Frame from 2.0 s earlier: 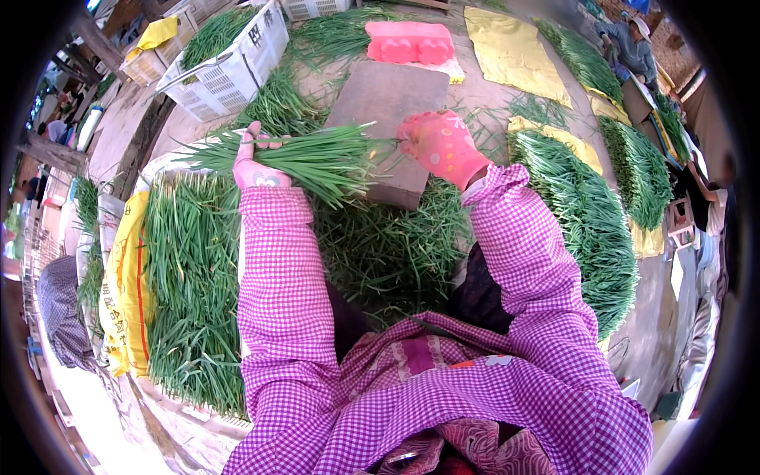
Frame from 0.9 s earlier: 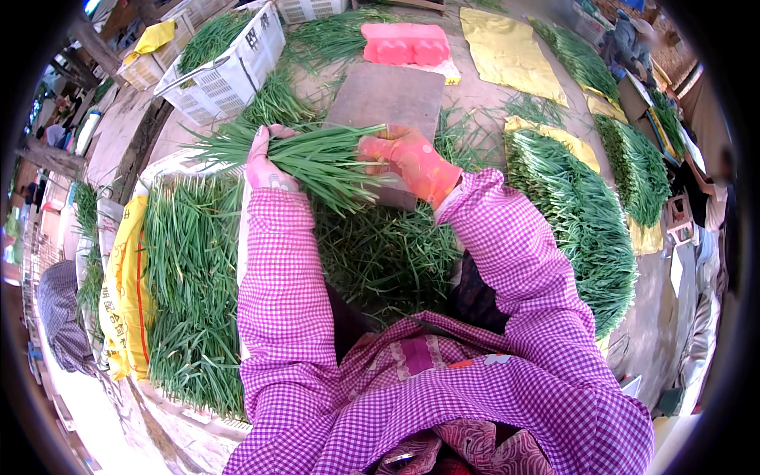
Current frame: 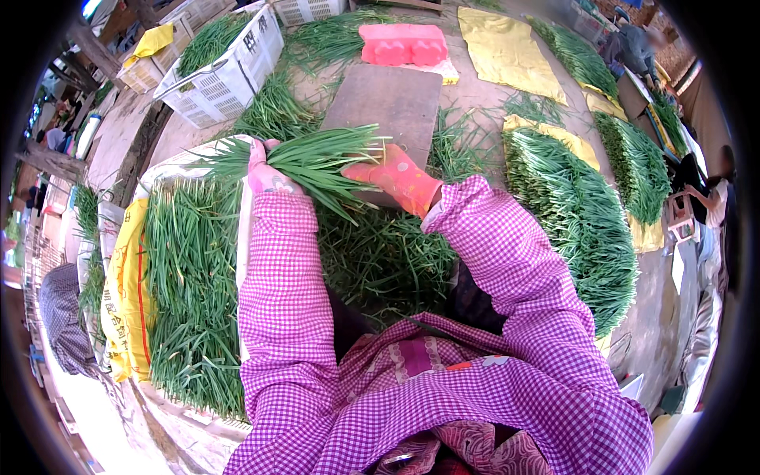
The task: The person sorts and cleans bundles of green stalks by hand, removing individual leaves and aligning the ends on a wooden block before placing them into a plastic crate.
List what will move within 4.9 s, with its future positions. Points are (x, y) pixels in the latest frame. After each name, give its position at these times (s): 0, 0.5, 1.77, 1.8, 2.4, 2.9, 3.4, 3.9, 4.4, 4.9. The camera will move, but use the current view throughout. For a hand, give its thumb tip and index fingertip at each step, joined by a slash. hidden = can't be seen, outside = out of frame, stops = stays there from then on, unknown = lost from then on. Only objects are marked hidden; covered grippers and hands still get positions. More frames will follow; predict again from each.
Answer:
small bunch of green stalks: (302, 160) (280, 158) (302, 155) (302, 155) (285, 156) (287, 157) (295, 162) (283, 161) (284, 145) (308, 127)
left hand: (253, 143)/(267, 143) (225, 154)/(242, 146) (245, 138)/(262, 140) (243, 140)/(262, 141) (222, 151)/(238, 147) (220, 146)/(235, 145) (228, 143)/(243, 146) (215, 150)/(231, 146) (289, 125)/(301, 135) (322, 130)/(318, 114)
right hand: (349, 164)/(347, 158) (401, 112)/(394, 110) (380, 127)/(373, 120) (385, 123)/(378, 115) (370, 148)/(370, 135) (385, 127)/(380, 114) (379, 122)/(377, 118) (365, 137)/(362, 135) (347, 166)/(347, 122) (332, 183)/(336, 136)

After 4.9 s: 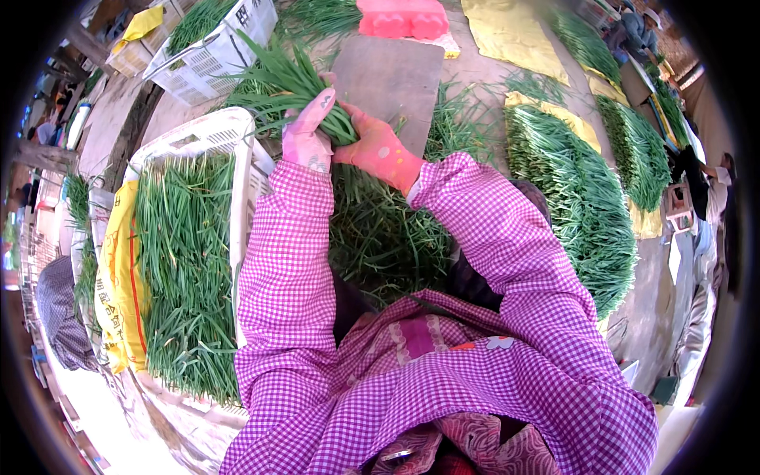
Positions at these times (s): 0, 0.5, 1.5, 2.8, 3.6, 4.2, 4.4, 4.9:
small bunch of green stalks: (304, 95) (402, 71) (428, 64) (430, 63) (412, 64) (389, 60) (386, 74) (387, 78)
left hand: (320, 97)/(315, 81) (330, 101)/(322, 90) (269, 104)/(270, 95) (387, 142)/(382, 126) (314, 92)/(345, 87) (398, 129)/(368, 88) (389, 141)/(373, 113) (394, 138)/(370, 115)
right hand: (330, 154)/(334, 105) (381, 85)/(385, 64) (407, 70)/(412, 57) (419, 59)/(420, 54) (401, 65)/(395, 54) (368, 78)/(377, 60) (365, 101)/(376, 82) (378, 97)/(381, 88)

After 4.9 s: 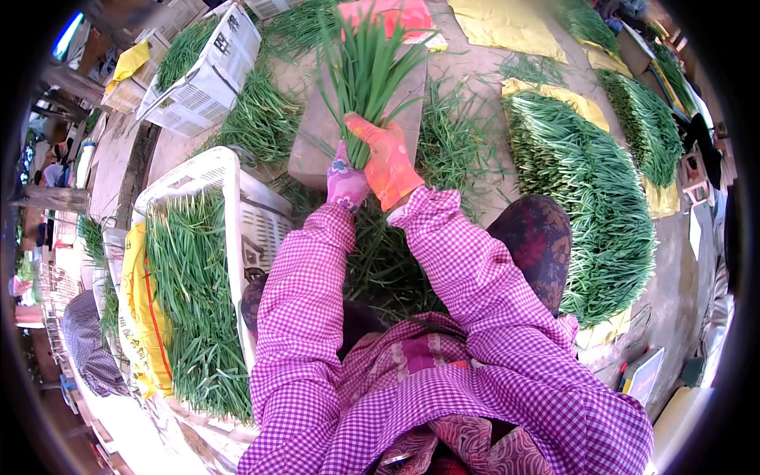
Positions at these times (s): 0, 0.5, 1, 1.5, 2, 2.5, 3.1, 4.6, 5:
small bunch of green stalks: (363, 93) (247, 147) (301, 148) (323, 149) (320, 154) (320, 154) (300, 145) (366, 122) (359, 123)
left hand: (381, 155)/(355, 132) (304, 193)/(316, 179) (340, 202)/(353, 185) (364, 209)/(370, 231) (368, 220)/(373, 225) (368, 216)/(374, 233) (341, 212)/(353, 205) (377, 203)/(347, 185) (357, 208)/(371, 187)
right hand: (353, 117)/(358, 105) (356, 56)/(341, 52) (368, 113)/(357, 107) (351, 157)/(348, 137) (347, 167)/(341, 144) (347, 165)/(345, 147) (406, 70)/(409, 65) (336, 139)/(339, 129) (342, 138)/(319, 120)

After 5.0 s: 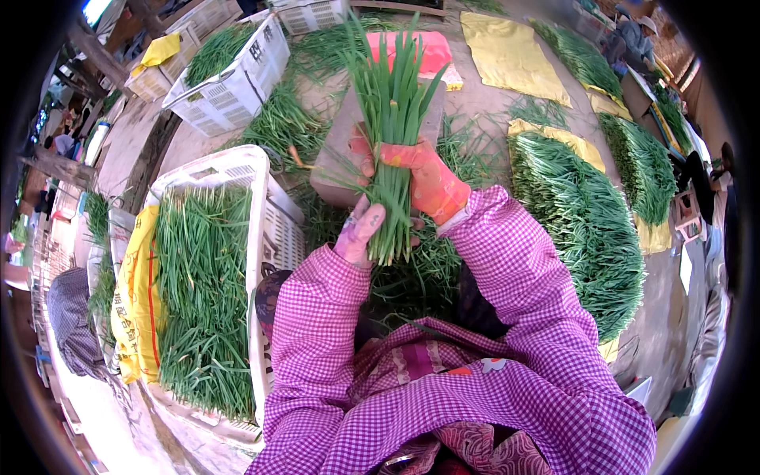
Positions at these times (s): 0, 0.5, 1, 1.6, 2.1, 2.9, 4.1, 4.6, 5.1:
small bunch of green stalks: (393, 140) (353, 168) (367, 159) (357, 157) (346, 151) (325, 166) (306, 268) (304, 269) (406, 196)
left hand: (382, 213)/(393, 199) (396, 217)/(398, 210) (404, 225)/(407, 217) (395, 223)/(396, 215) (383, 216)/(382, 209) (263, 196)/(260, 172) (229, 280)/(223, 260) (235, 282)/(233, 259) (323, 227)/(330, 194)
right hand: (381, 149)/(360, 132) (431, 99)/(426, 92) (390, 145)/(392, 130) (443, 92)/(449, 73) (454, 94)/(449, 79) (476, 166)/(459, 152) (388, 197)/(383, 186) (351, 282)/(345, 250) (377, 269)/(369, 181)

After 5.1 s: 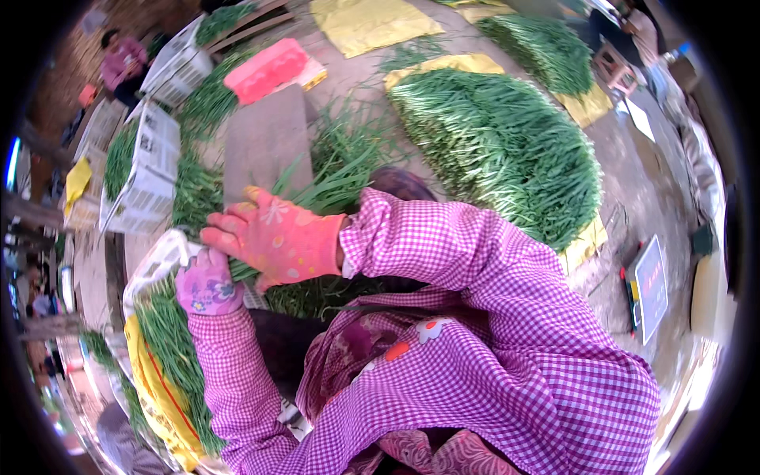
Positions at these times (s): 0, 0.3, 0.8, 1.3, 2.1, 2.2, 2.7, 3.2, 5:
small bunch of green stalks: (291, 208) (390, 155) (561, 186) (562, 185) hidden hidden hidden hidden hidden
left hand: (224, 273)/(212, 248) (338, 165)/(343, 117) (260, 210)/(259, 189) (192, 252)/(187, 239) (205, 330)/(195, 318) (216, 355)/(204, 342) (248, 449)/(238, 444) (257, 448)/(245, 447) (304, 437)/(259, 432)
right hand: (259, 288)/(210, 232) (388, 162)/(377, 125) (579, 164)/(583, 174) (584, 174)/(592, 182) (488, 188)/(482, 184) (461, 162)/(455, 160) (213, 259)/(208, 256) (199, 319)/(196, 317) (198, 324)/(201, 323)

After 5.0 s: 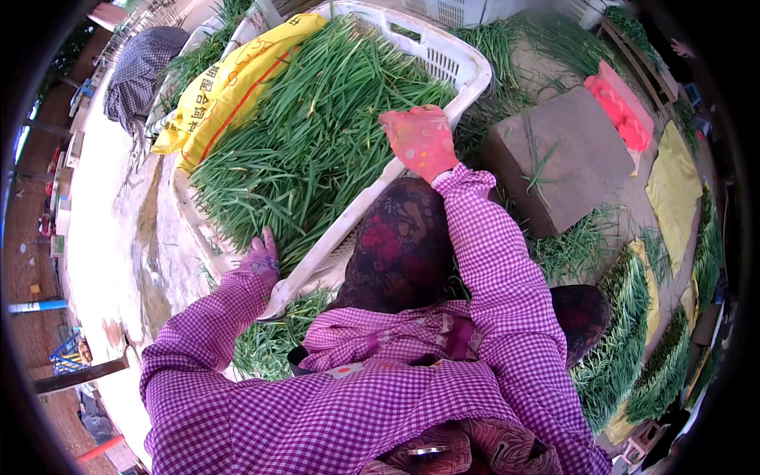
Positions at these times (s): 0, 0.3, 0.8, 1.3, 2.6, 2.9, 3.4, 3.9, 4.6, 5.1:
large bunch of green stalks: hidden hidden (302, 192) (294, 167) (330, 1) (647, 142) (584, 163) (570, 167) (569, 161) (569, 158)
left hand: (281, 281)/(259, 225) (283, 276)/(256, 216) (274, 222)/(248, 184) (297, 136)/(272, 109) outside (631, 36)/outside (576, 125)/(574, 125) (552, 144)/(524, 137) (548, 154)/(528, 143) (530, 142)/(518, 138)
right hand: (390, 126)/(392, 128) (421, 127)/(422, 102) (541, 151)/(550, 143) (303, 173)/(285, 107) unknown

